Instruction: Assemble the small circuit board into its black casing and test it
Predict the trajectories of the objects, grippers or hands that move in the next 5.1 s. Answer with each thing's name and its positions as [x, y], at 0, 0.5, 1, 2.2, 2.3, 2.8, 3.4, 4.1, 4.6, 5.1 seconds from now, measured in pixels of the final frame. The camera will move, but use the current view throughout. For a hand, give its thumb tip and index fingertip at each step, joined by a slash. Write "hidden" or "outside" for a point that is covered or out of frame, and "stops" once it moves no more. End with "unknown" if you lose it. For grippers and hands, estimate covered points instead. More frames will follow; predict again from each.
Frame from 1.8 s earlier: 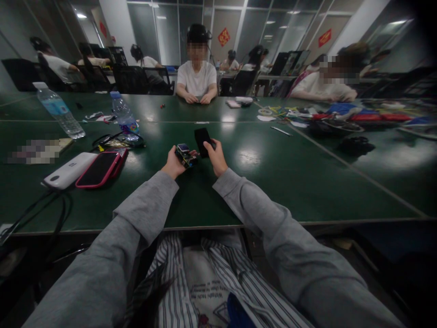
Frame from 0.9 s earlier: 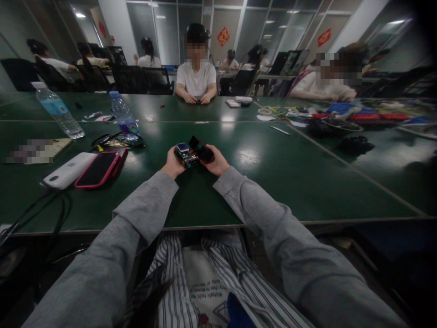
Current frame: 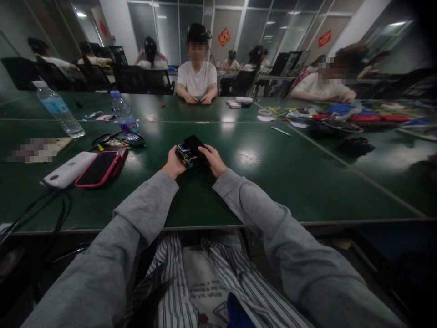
small green circuit board: [186, 156] [185, 157] [190, 153] [196, 145] [197, 145] [195, 146] [196, 147] hidden hidden hidden
left hand: [178, 145]/[189, 145] [178, 144]/[190, 144] [177, 136]/[195, 140] [199, 147]/[193, 143] [199, 147]/[193, 143] [198, 147]/[191, 141] [185, 136]/[193, 143] [184, 137]/[192, 140] [188, 134]/[199, 141] [184, 141]/[194, 146]
right hand: [198, 147]/[199, 146] [193, 152]/[196, 143] [198, 148]/[199, 148] [204, 146]/[197, 148] [204, 145]/[196, 148] [198, 146]/[193, 149] [196, 152]/[192, 152] unknown

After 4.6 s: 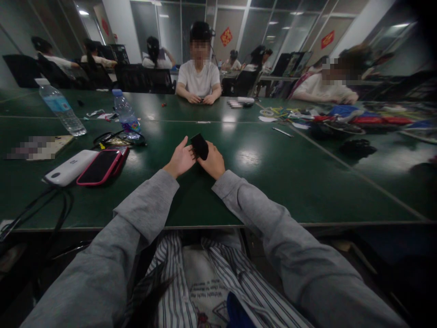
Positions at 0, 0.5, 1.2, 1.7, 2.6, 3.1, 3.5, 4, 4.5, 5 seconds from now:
black plastic casing: [199, 147] [194, 151] [203, 138] [213, 145] [209, 146] [198, 145] [207, 147] [203, 149] [199, 149] [199, 150]
small green circuit board: hidden hidden [193, 151] [194, 151] [195, 151] [191, 152] [202, 145] [200, 145] [198, 146] [197, 149]
left hand: [190, 134]/[200, 141] [185, 141]/[195, 145] [183, 141]/[193, 147] [183, 142]/[193, 147] [184, 142]/[193, 147] [184, 142]/[193, 147] [190, 135]/[195, 137] [198, 147]/[196, 146] [200, 148]/[197, 148] [194, 144]/[195, 148]
right hand: [200, 157]/[204, 141] [198, 162]/[196, 144] [204, 143]/[206, 133] [220, 143]/[215, 143] [214, 142]/[214, 144] [200, 150]/[202, 140] [210, 144]/[208, 144] [210, 144]/[205, 146] [207, 144]/[203, 148] [205, 146]/[203, 148]

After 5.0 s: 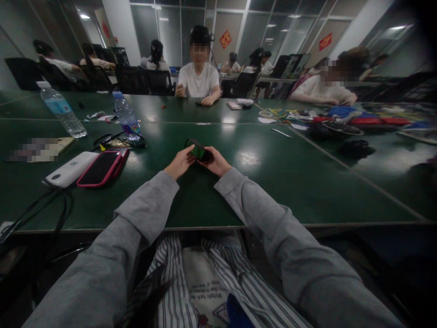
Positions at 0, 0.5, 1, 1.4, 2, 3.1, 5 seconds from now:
black plastic casing: [199, 151] [189, 154] [190, 147] [199, 149] stops
small green circuit board: [197, 150] [189, 154] [182, 157] [186, 154] [186, 154] [190, 150] [198, 148]
left hand: [194, 146]/[195, 149] [178, 140]/[193, 144] [174, 148]/[187, 146] [177, 149]/[187, 146] [177, 148]/[188, 146] [185, 138]/[197, 140] [195, 142]/[191, 141]
right hand: [205, 147]/[202, 149] [189, 162]/[190, 149] [192, 155]/[193, 140] [205, 147]/[205, 147] [207, 146]/[205, 149] [201, 148]/[198, 149] [205, 145]/[201, 149]

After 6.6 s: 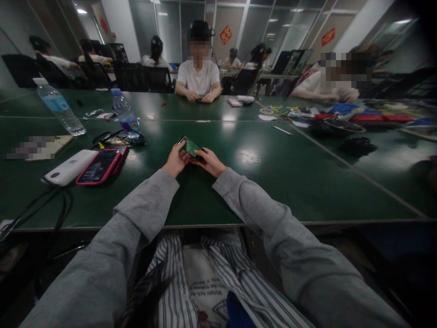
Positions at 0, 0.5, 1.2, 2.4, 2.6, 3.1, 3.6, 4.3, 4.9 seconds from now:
black plastic casing: [192, 149] [192, 149] [196, 145] [191, 149] [191, 148] [192, 146] [209, 141] [210, 145] [209, 145]
left hand: [186, 140]/[184, 141] [187, 140]/[184, 141] [186, 139]/[195, 143] [182, 143]/[187, 147] stops
right hand: [194, 150]/[195, 148] [195, 151]/[195, 149] [199, 156]/[198, 140] [192, 162]/[189, 144] [193, 160]/[193, 141] [194, 157]/[195, 139] [211, 139]/[213, 138] [215, 141]/[214, 143] [215, 141]/[214, 143]

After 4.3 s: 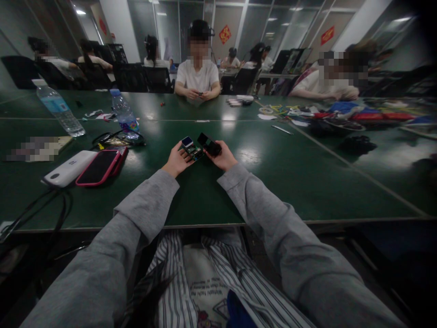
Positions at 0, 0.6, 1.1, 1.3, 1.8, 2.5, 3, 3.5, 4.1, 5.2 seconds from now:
black plastic casing: [209, 145] [209, 145] [204, 147] [202, 139] [191, 150] [192, 147] [194, 148] [193, 144] [196, 146] [195, 148]
left hand: [182, 141]/[188, 145] [183, 142]/[188, 145] [183, 141]/[189, 146] [183, 141]/[189, 146] [178, 140]/[188, 146] [197, 147]/[189, 144] [199, 151]/[191, 142] [196, 143]/[189, 141] [198, 143]/[188, 136] [199, 145]/[189, 138]
right hand: [215, 140]/[213, 143] [215, 141]/[213, 143] [208, 141]/[209, 142] [201, 144]/[206, 136] [193, 160]/[192, 141] [190, 162]/[197, 138] [189, 163]/[197, 138] [191, 154]/[199, 137] [205, 143]/[197, 150] unknown

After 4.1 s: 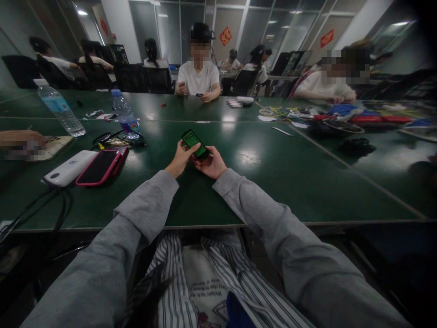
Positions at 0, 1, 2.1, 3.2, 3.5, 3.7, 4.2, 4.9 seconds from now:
left hand: [199, 144]/[188, 137] [200, 146]/[190, 138] [195, 142]/[189, 141] [194, 143]/[196, 143] [194, 140]/[198, 142] [189, 139]/[196, 144] [185, 140]/[191, 145] [183, 140]/[190, 144]

